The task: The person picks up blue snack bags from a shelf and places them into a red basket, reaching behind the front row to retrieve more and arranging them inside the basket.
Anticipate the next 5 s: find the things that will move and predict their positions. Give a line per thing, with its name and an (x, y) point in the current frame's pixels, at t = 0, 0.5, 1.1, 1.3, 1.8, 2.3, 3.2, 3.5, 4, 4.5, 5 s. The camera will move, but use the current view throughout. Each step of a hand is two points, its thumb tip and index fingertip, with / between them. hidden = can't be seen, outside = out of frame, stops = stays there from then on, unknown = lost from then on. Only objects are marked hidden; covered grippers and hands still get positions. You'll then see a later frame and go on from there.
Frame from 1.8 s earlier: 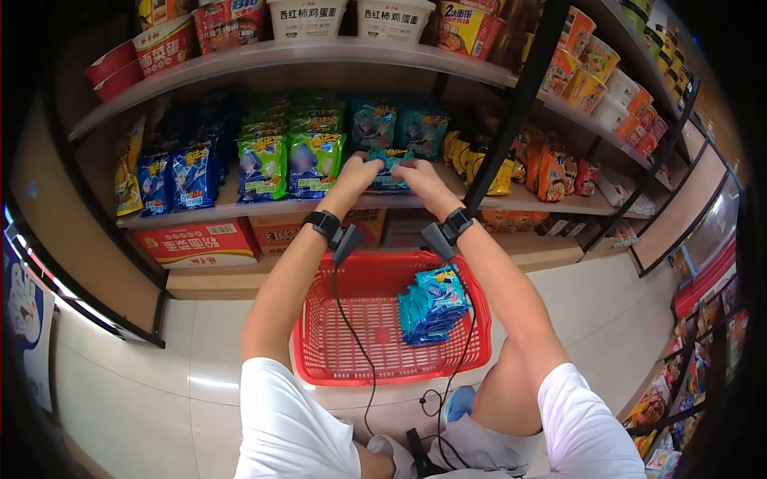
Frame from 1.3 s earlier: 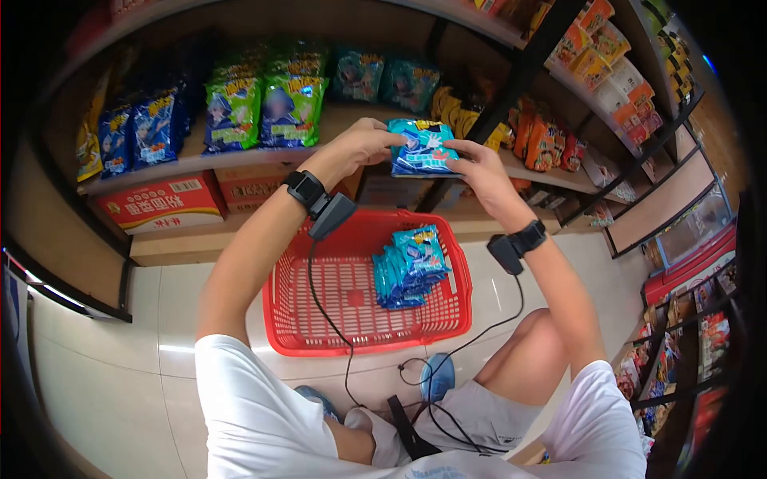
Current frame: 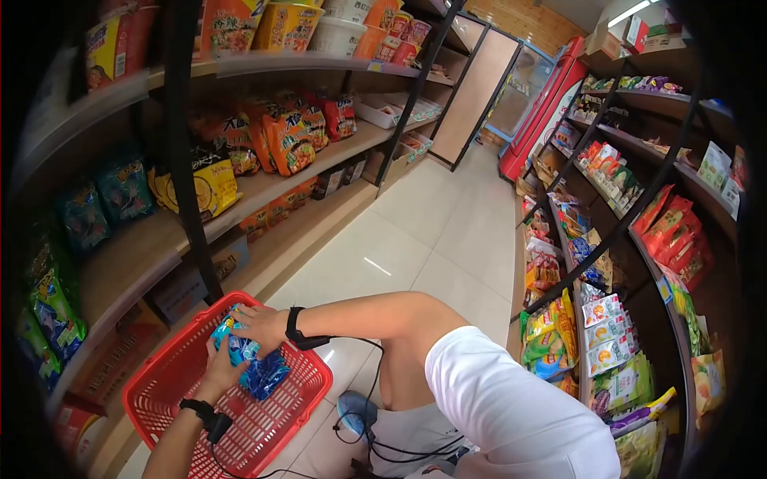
teal snack bag: (125, 189) (125, 189) (125, 189) (125, 189) (125, 189) (124, 186) (112, 233) (169, 289) (241, 339) stops
left hand: (247, 367)/(224, 334) (206, 326)/(207, 307) (114, 254)/(125, 248) (104, 247)/(115, 241) (87, 221)/(97, 217) (95, 208)/(102, 202) (97, 243)/(93, 236) (152, 296)/(145, 293) (236, 351)/(231, 347) (244, 358)/(218, 329) (251, 360)/(222, 332)
right hand: (263, 360)/(231, 332) (209, 326)/(204, 313) (119, 250)/(118, 242) (112, 240)/(114, 228) (127, 213)/(139, 192) (130, 208)/(140, 186) (109, 236)/(116, 227) (165, 281)/(178, 277) (236, 335)/(249, 328) (257, 351)/(228, 325) (266, 352)/(232, 320)

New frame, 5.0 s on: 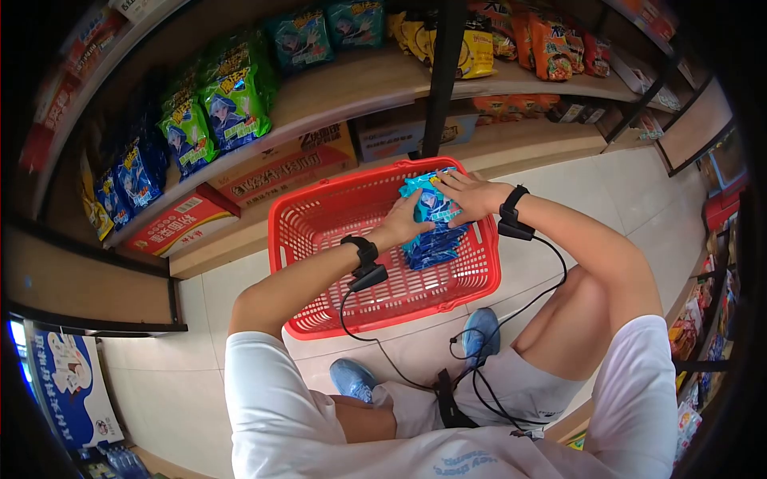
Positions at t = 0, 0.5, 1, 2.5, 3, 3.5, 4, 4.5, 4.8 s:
teal snack bag: (301, 40) (301, 40) (301, 40) (301, 40) (300, 37) (315, 43) (329, 32) (395, 86) (434, 170)
left hand: (433, 227)/(417, 188) (431, 226)/(416, 187) (430, 222)/(415, 188) (281, 43)/(293, 44) (272, 48)/(285, 45) (305, 52)/(297, 52) (307, 48)/(299, 44) (372, 100)/(365, 103) (419, 182)/(412, 189)
right hand: (453, 228)/(437, 181) (448, 229)/(437, 184) (447, 229)/(437, 184) (324, 45)/(330, 41) (328, 39)/(327, 42) (335, 36)/(336, 39) (352, 29)/(358, 29) (420, 72)/(430, 79) (451, 163)/(461, 173)

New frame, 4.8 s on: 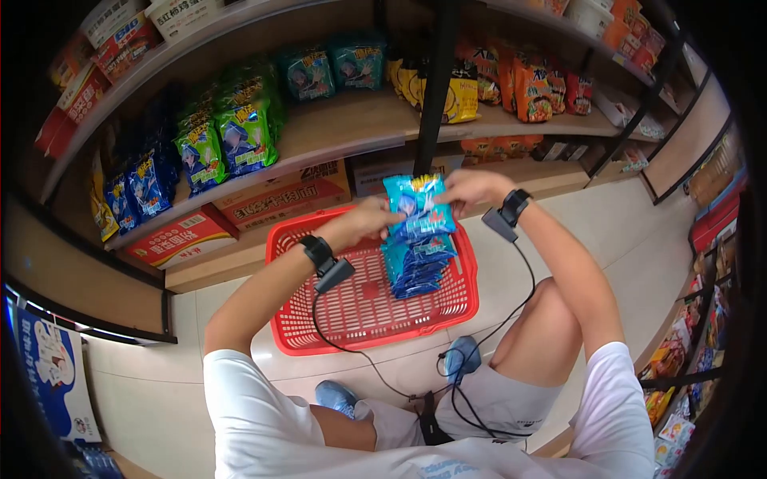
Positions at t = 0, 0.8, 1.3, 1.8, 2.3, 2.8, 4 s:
teal snack bag: (419, 206) (424, 230) stops
left hand: (405, 216)/(399, 222) (402, 216)/(392, 218) (334, 80)/(329, 77) (337, 63)/(329, 52) (346, 60)/(330, 42) (355, 51)/(341, 32) (351, 63)/(328, 43)
right hand: (434, 199)/(443, 209) (407, 187)/(419, 188) (362, 68)/(365, 73) (354, 71)/(363, 64) (354, 70)/(369, 59) (363, 69)/(372, 62) (352, 68)/(369, 52)

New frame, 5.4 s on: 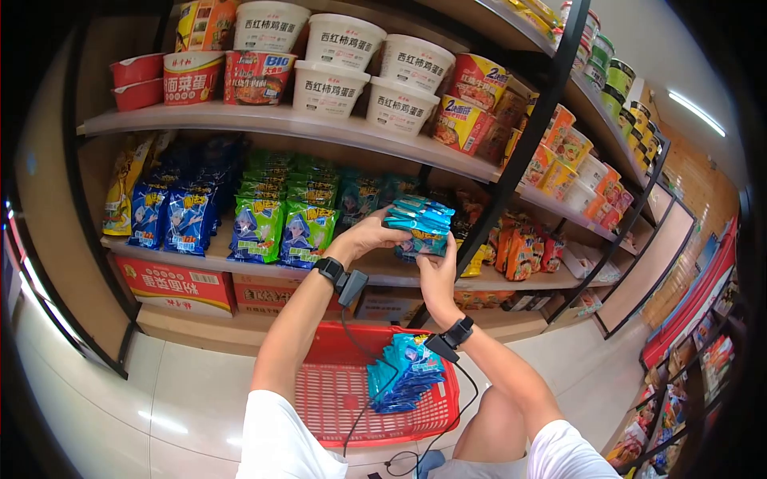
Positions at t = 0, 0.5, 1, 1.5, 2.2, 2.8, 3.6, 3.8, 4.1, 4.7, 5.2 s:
stack of teal snack bags: (419, 226) (442, 236) (448, 279) (389, 352) (361, 374) (368, 367) (396, 369) stops
small bunch of teal snack bags: (358, 201) (358, 201) (358, 201) (358, 201) (358, 201) (358, 201) (362, 198) (360, 196) (354, 193) (365, 235) (375, 312)
left hand: (410, 235)/(410, 215) (424, 253)/(422, 229) (421, 273)/(410, 258) (363, 343)/(349, 352) (354, 366)/(346, 374) (363, 353)/(358, 363) (371, 200)/(370, 206) (348, 204)/(343, 201) (343, 196)/(357, 198) (389, 207)/(371, 221) (392, 291)/(387, 300)
right hand: (422, 256)/(446, 229) (436, 264)/(454, 243) (437, 283)/(439, 270) (377, 351)/(381, 359) (362, 373)/(362, 380) (354, 364)/(366, 357) (385, 217)/(383, 217) (384, 214)/(390, 209) (374, 207)/(381, 204) (403, 236)/(397, 230) (409, 309)/(405, 307)

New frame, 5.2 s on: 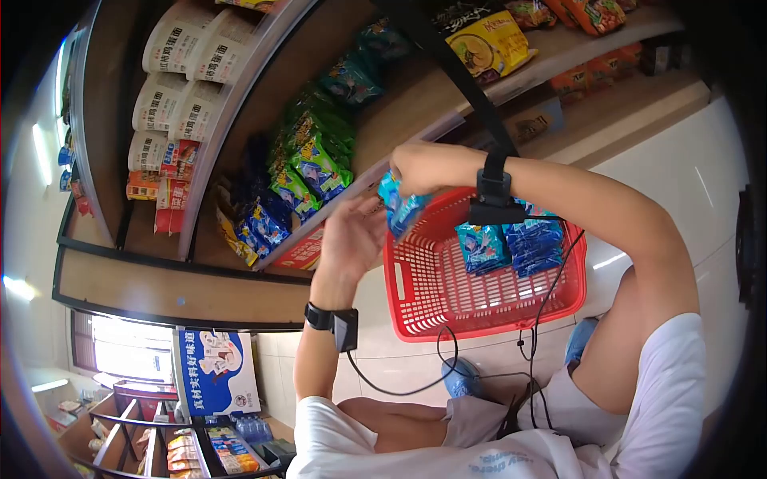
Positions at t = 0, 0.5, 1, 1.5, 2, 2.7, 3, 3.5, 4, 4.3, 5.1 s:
small bunch of teal snack bags: (401, 202) (470, 251) (473, 243) stops
left hand: (362, 197)/(382, 197) (443, 233)/(454, 243) (447, 233)/(458, 242) (437, 241)/(448, 252) (414, 259)/(428, 266) (494, 427)/(493, 424) (515, 410)/(518, 409) (510, 365)/(517, 358) (411, 199)/(426, 191) (363, 228)/(380, 215) (315, 106)/(327, 100)
right hand: (414, 190)/(420, 184) (467, 261)/(473, 254) (479, 252)/(477, 246) (474, 254)/(460, 233) (429, 264)/(436, 243) (452, 330)/(454, 299) (479, 308)/(480, 286) (479, 226)/(480, 219) (446, 205)/(444, 215) (440, 212)/(433, 221) (351, 95)/(356, 98)

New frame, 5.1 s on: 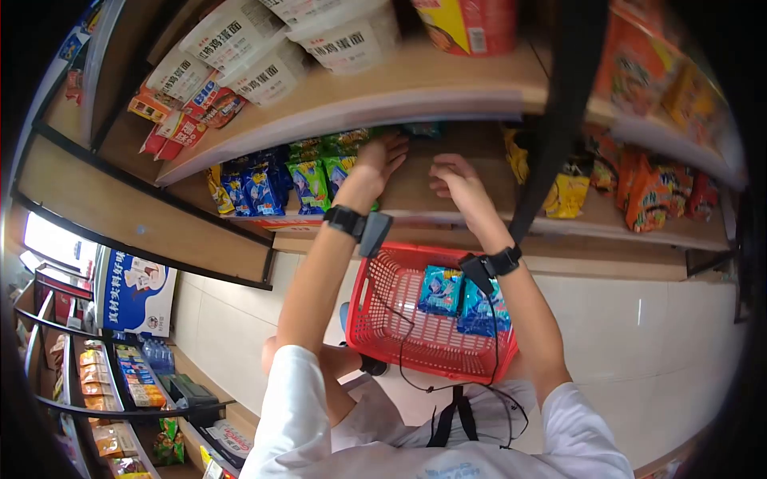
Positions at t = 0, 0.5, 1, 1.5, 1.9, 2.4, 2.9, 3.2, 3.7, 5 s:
small bunch of teal snack bags: (421, 128) (426, 141) (433, 155) (427, 300) (427, 326) (435, 308) (444, 287) stops
teal snack bag: hidden hidden hidden (424, 105) (424, 105) (424, 105) (424, 105) (424, 105) (424, 105) (451, 253)
left hand: (390, 136)/(399, 132) (407, 133)/(404, 124) (416, 142)/(417, 137) (411, 309)/(405, 294) (412, 324)/(413, 329) (420, 319)/(419, 306) (427, 300)/(422, 292) (416, 276)/(414, 273) (420, 112)/(422, 111) (426, 219)/(434, 188)
right hand: (437, 167)/(434, 162) (433, 144)/(438, 140) (429, 163)/(433, 153) (440, 304)/(440, 292) (431, 346)/(437, 333) (437, 330)/(443, 319) (443, 309)/(455, 302) (437, 307)/(435, 306) (426, 147)/(426, 140) (468, 257)/(473, 259)

